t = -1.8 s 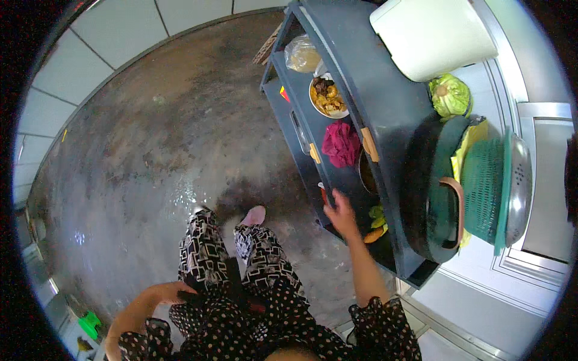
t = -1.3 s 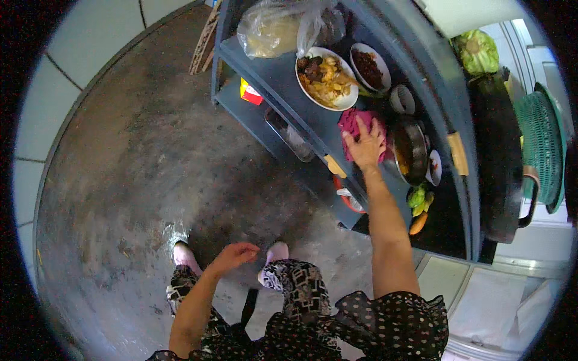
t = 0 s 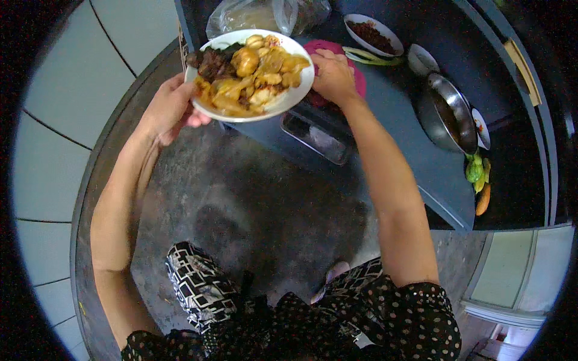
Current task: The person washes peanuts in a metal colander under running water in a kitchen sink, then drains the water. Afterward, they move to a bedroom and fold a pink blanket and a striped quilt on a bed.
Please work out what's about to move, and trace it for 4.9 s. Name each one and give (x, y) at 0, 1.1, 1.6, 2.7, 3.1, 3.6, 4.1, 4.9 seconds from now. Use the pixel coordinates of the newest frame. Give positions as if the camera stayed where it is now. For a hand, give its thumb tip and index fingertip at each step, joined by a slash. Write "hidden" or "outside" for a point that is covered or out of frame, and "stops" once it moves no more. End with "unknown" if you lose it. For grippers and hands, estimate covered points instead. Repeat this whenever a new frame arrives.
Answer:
magenta cloth: (334, 72) (422, 258) (349, 180) (391, 186) (354, 176) (364, 178) (380, 191) (360, 228)
white plate of yellow food: (249, 75) (332, 82) stops
rectangular steel tray: (315, 137) (315, 137) (315, 137) (315, 137) (315, 137) (315, 137) (315, 137) (292, 182)
empty clear plastic bag: (325, 142) (325, 142) (325, 142) (325, 142) (325, 142) (325, 142) (325, 142) (322, 167)
left hand: (200, 82)/(210, 77) (246, 221)/(249, 219) (263, 250)/(266, 248) (267, 267)/(271, 262) (266, 275)/(270, 266) (266, 275)/(270, 267) (307, 208)/(307, 211) (272, 205)/(274, 198)
right hand: (308, 80)/(310, 59) (427, 248)/(428, 244) (353, 182)/(358, 169) (393, 181)/(399, 176) (351, 170)/(352, 162) (365, 170)/(369, 160) (380, 188)/(387, 180) (356, 222)/(368, 175)

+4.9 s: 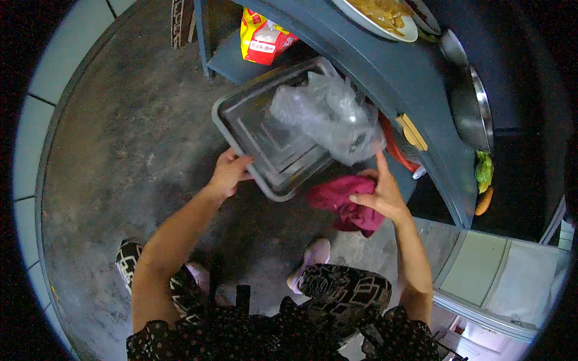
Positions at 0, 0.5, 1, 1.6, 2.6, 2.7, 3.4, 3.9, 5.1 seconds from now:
magenta cloth: (350, 203) (359, 136) (363, 186) (341, 169) (417, 108) (422, 109) (422, 109) (422, 109) outside
rectangular steel tray: (284, 129) (220, 159) (195, 146) (196, 149) (243, 148) (244, 150) (263, 144) (312, 97) hidden
empty clear plastic bag: (330, 116) (328, 101) (331, 94) (331, 94) (331, 94) (331, 94) (342, 101) (311, 97) hidden
left hand: (248, 158)/(252, 150) (179, 195)/(181, 184) (160, 184)/(162, 179) (164, 185)/(163, 183) (195, 182)/(195, 175) (198, 183)/(199, 176) (218, 184)/(222, 174) (304, 110)/(303, 111) (102, 346)/(118, 290)
right hand: (351, 194)/(374, 143) (376, 120)/(376, 115) (377, 162)/(387, 145) (367, 160)/(365, 145) (425, 116)/(445, 95) (424, 116)/(447, 93) (359, 97)/(350, 100) (477, 157)/(490, 133) unknown

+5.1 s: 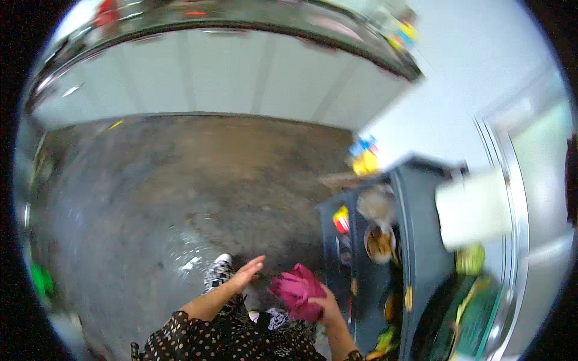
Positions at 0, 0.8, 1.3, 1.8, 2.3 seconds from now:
magenta cloth: (299, 292) (214, 342) outside outside hidden
left hand: (261, 263)/(264, 258) (193, 359)/(201, 339) outside unknown
right hand: (308, 300)/(308, 283) (213, 355)/(196, 336) outside unknown

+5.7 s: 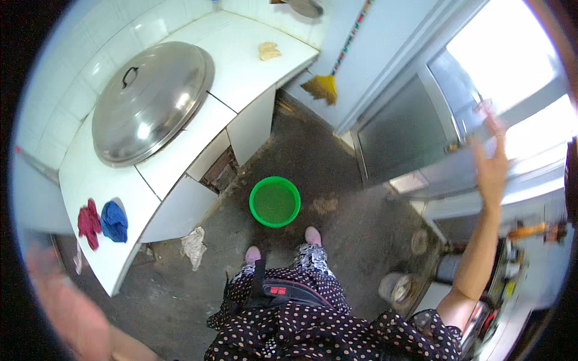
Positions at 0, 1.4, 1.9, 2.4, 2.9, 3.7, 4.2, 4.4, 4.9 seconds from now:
right hand: (476, 141)/(485, 115) (282, 210)/(285, 212) (190, 282)/(193, 276) (96, 292)/(99, 289) (127, 274)/(129, 275) (77, 263)/(80, 265) (54, 232)/(57, 232) (47, 221)/(50, 222) (48, 203)/(49, 204)

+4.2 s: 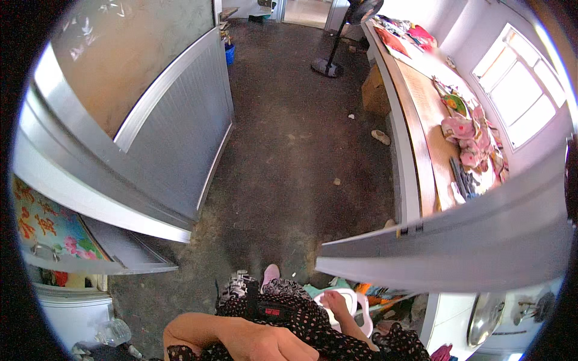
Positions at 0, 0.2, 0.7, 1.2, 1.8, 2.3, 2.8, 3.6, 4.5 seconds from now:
aluminium door with frosted glass: (149, 104) (149, 104) (149, 104) (149, 104) (138, 88) (134, 100) (124, 109) hidden hidden
left hand: outside (288, 241)/(286, 241) (232, 50)/(237, 55) (255, 36)/(260, 41) (219, 21)/(218, 22) (211, 29)/(208, 31) (179, 42)/(175, 45) (274, 56)/(270, 58) (383, 66)/(383, 69)
right hand: (324, 295)/(323, 294) (326, 267)/(323, 266) (333, 222)/(331, 226) (360, 165)/(358, 166) (338, 137)/(338, 141) (338, 120)/(337, 124) (338, 122)/(338, 122) (355, 123)/(354, 128) (415, 134)/(415, 136)

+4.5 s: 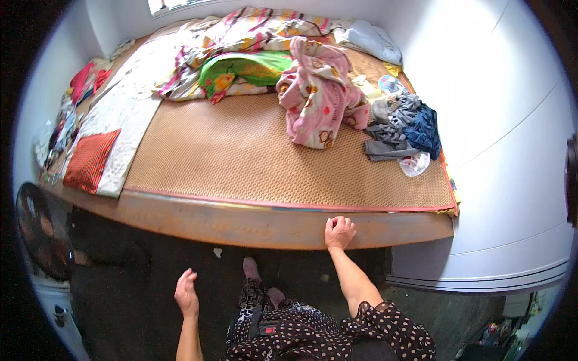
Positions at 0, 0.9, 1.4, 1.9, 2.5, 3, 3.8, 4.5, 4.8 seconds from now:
pink bear-print blanket: (318, 92) (316, 88) (231, 183) (232, 182) (285, 190) (220, 125) (218, 133) (194, 159) (190, 153)
left hand: (189, 279)/(192, 274) (275, 117)/(280, 112) (128, 227)/(141, 224) (152, 192)/(158, 194) (180, 172)/(184, 161) (158, 209)/(161, 207) (256, 193)/(258, 184) (149, 193)/(147, 195) (131, 179)/(133, 184)
right hand: (331, 220)/(336, 222) (331, 225)/(336, 228) (334, 226)/(339, 228) (322, 204)/(326, 206) (416, 102)/(415, 97) (351, 145)/(355, 141) (301, 220)/(293, 238) (345, 258)/(336, 242) (346, 302)/(340, 283)

